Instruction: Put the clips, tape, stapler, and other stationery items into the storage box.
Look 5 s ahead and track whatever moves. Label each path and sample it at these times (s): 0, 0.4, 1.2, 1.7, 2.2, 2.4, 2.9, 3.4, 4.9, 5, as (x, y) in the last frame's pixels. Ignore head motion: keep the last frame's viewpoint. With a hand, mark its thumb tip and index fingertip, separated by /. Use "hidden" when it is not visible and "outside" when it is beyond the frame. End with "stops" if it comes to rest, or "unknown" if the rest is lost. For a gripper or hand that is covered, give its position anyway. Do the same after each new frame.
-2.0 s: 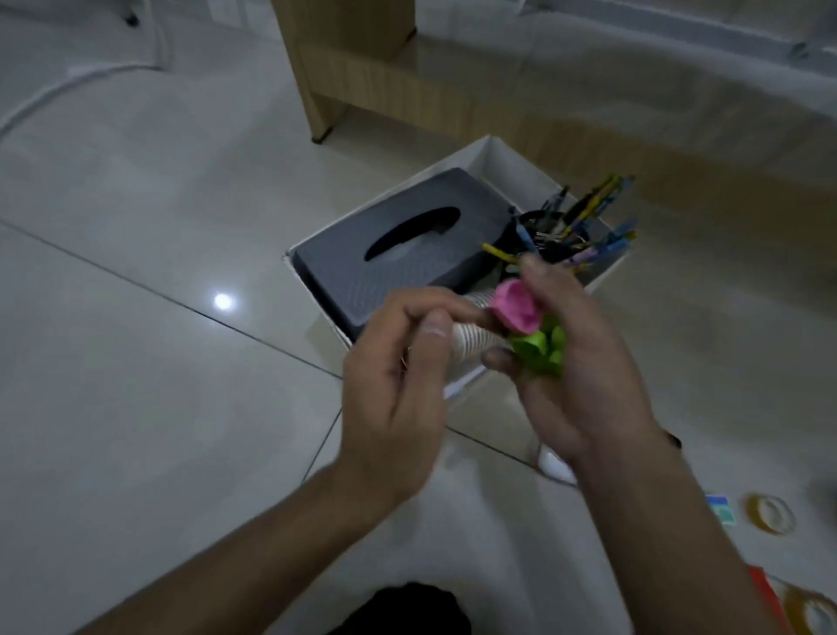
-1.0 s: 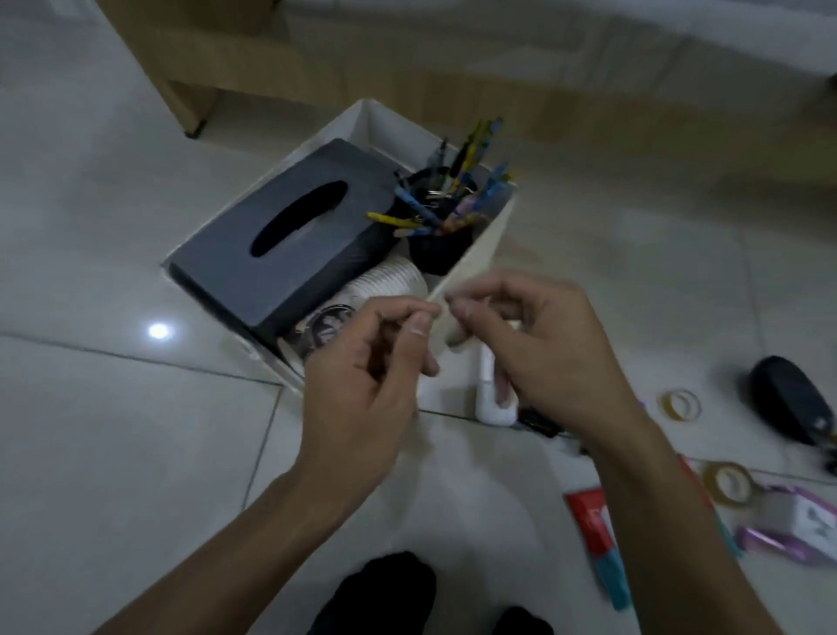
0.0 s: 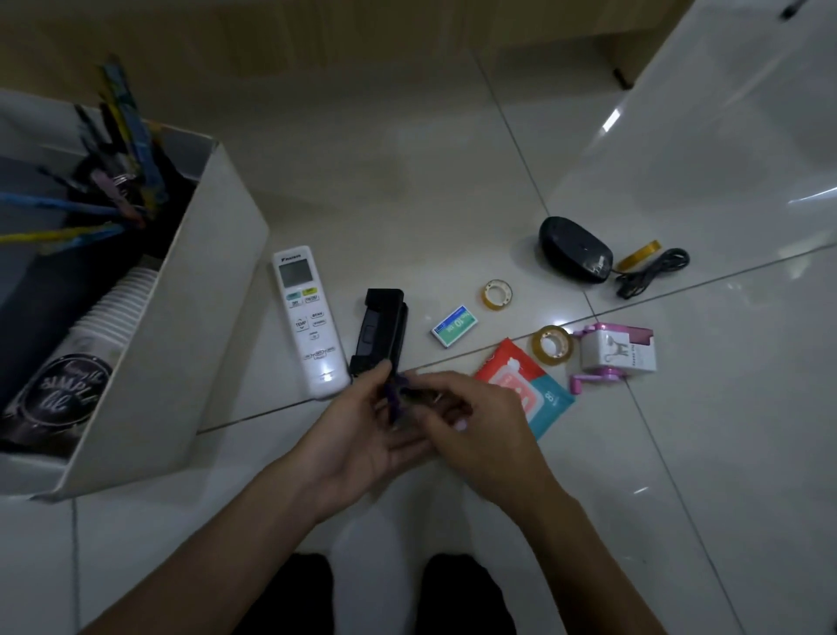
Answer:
dark blue binder clips: (396, 397) (405, 415) outside (61, 366) (75, 413) stops
small green and blue staple box: (454, 326) (449, 329) (6, 353) (124, 353) hidden hidden hidden hidden hidden hidden
small clear tape roll: (496, 295) (496, 295) (496, 295) (496, 295) (496, 295) (496, 295) (496, 295) (463, 319) (536, 316) (532, 317)
brownish tape roll: (551, 344) (551, 344) (551, 344) (551, 344) (551, 344) (551, 344) (551, 344) (551, 344) (533, 320) (528, 321)
left hand: (397, 370)/(428, 382) (409, 384)/(428, 387) (23, 338)/(5, 304) (117, 353)/(128, 331) (52, 341)/(67, 312) (78, 324)/(112, 310) (440, 376)/(460, 379) (470, 299)/(498, 316) (547, 281)/(568, 296) (536, 286)/(559, 298)
right hand: (417, 409)/(407, 377) (463, 335)/(448, 306) (122, 332)/(84, 306) (124, 337)/(90, 336) (151, 322)/(98, 306) (221, 318)/(180, 315) (508, 349)/(507, 332) (480, 330)/(480, 316) (637, 273)/(632, 236) (633, 254)/(630, 246)

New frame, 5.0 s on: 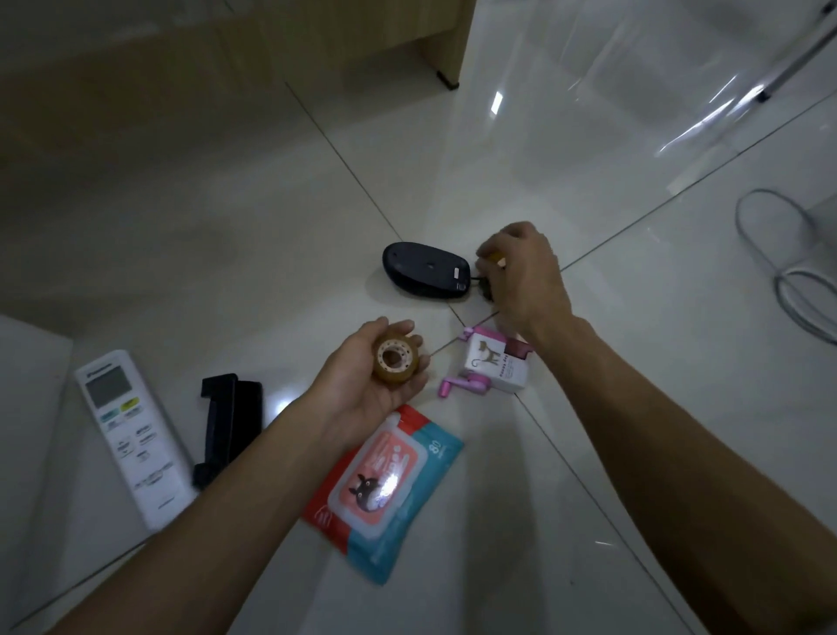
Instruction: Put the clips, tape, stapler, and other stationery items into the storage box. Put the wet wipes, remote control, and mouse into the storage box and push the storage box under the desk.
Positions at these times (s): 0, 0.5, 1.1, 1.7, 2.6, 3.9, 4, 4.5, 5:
small clear tape roll: (395, 356) (342, 412) outside outside outside stops
brownish tape roll: (395, 360) (346, 417) outside outside outside stops
yellow tape roll: (497, 259) (331, 405) outside outside outside stops
black stapler: (229, 423) (229, 423) (229, 423) (229, 423) (0, 464) outside outside outside outside
left hand: (388, 324)/(414, 331) (311, 363)/(370, 381) outside outside outside outside outside outside (332, 527)/(340, 487)
right hand: (486, 259)/(485, 250) (315, 448)/(316, 407) outside outside (36, 496)/(1, 506) outside outside (14, 516)/outside (389, 504)/(416, 465)

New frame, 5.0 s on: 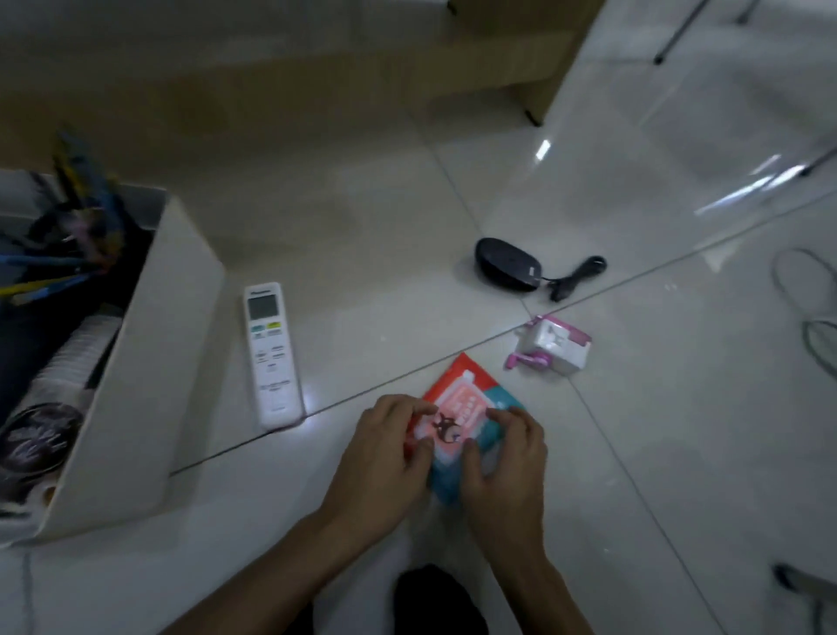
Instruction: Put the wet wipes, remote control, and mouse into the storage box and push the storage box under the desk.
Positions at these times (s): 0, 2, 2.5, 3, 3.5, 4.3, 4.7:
pink and white pencil sharpener: (556, 344) outside outside outside (8, 216) stops
red and teal wet wipes pack: (456, 422) (415, 368) (415, 368) (415, 368) (415, 368) (354, 402) outside
left hand: (431, 438)/(436, 412) outside outside outside (87, 379)/(96, 373) (330, 370)/(328, 357) outside
right hand: (465, 440)/(489, 414) (35, 376)/outside (24, 368)/outside (29, 356)/outside (135, 334)/(102, 344) (383, 390)/(419, 341) (104, 418)/(66, 356)

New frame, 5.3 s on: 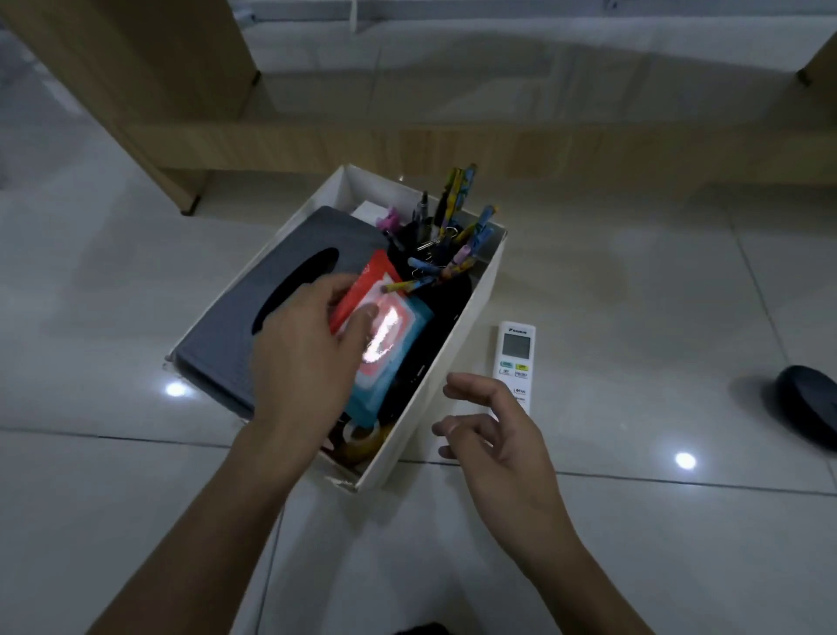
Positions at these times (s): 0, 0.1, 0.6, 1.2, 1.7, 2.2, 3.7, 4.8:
red and teal wet wipes pack: (379, 338) (379, 331) (356, 312) stops
white remote control: (513, 369) (513, 369) (513, 369) (531, 400) (396, 336) (405, 348) (413, 352) (413, 352)
black wired mouse: (808, 405) (808, 405) (808, 405) (808, 405) (808, 405) (808, 405) (678, 366) (367, 380)
left hand: (380, 302)/(366, 273) (375, 294)/(358, 266) (437, 367)/(433, 358) (535, 468)/(511, 365) (391, 404)/(375, 308) (395, 395)/(368, 327) (721, 394)/(712, 372) (398, 408)/(361, 329)
right hand: (453, 425)/(443, 382) (446, 431)/(433, 388) (471, 426)/(456, 394) (533, 448)/(522, 412) (479, 466)/(471, 415) (477, 469)/(471, 420) (744, 470)/(767, 410) (416, 389)/(396, 346)

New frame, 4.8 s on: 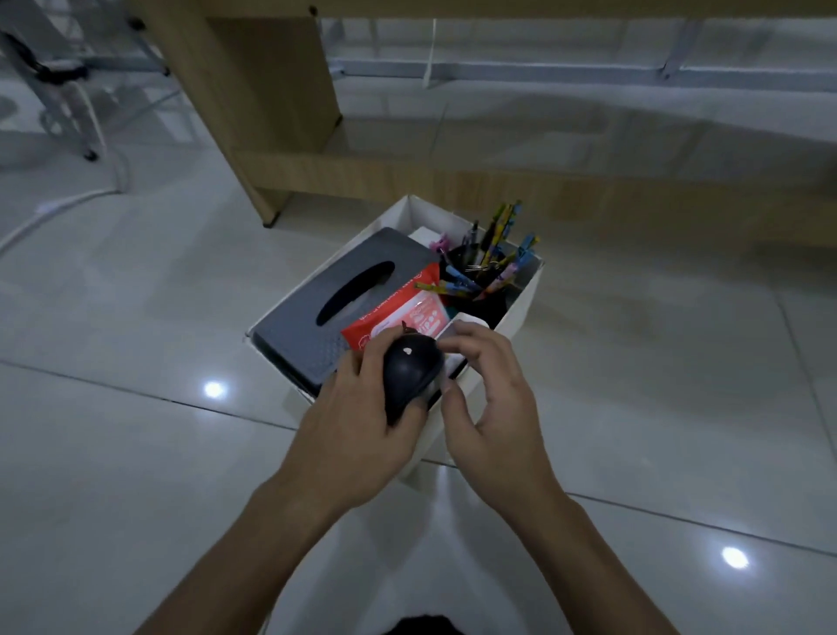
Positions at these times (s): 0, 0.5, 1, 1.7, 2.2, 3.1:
black wired mouse: (409, 371) (400, 372) (379, 378) stops
white storage box: (399, 327) (399, 327) (403, 324) (624, 345) (796, 430) outside
left hand: (433, 396)/(411, 326) (414, 394)/(376, 323) (316, 377)/(287, 345) (523, 338)/(518, 305) (748, 530)/(700, 352) outside
right hand: (450, 384)/(438, 343) (430, 400)/(422, 361) (386, 414)/(432, 352) (577, 440)/(625, 402) (816, 554)/outside outside

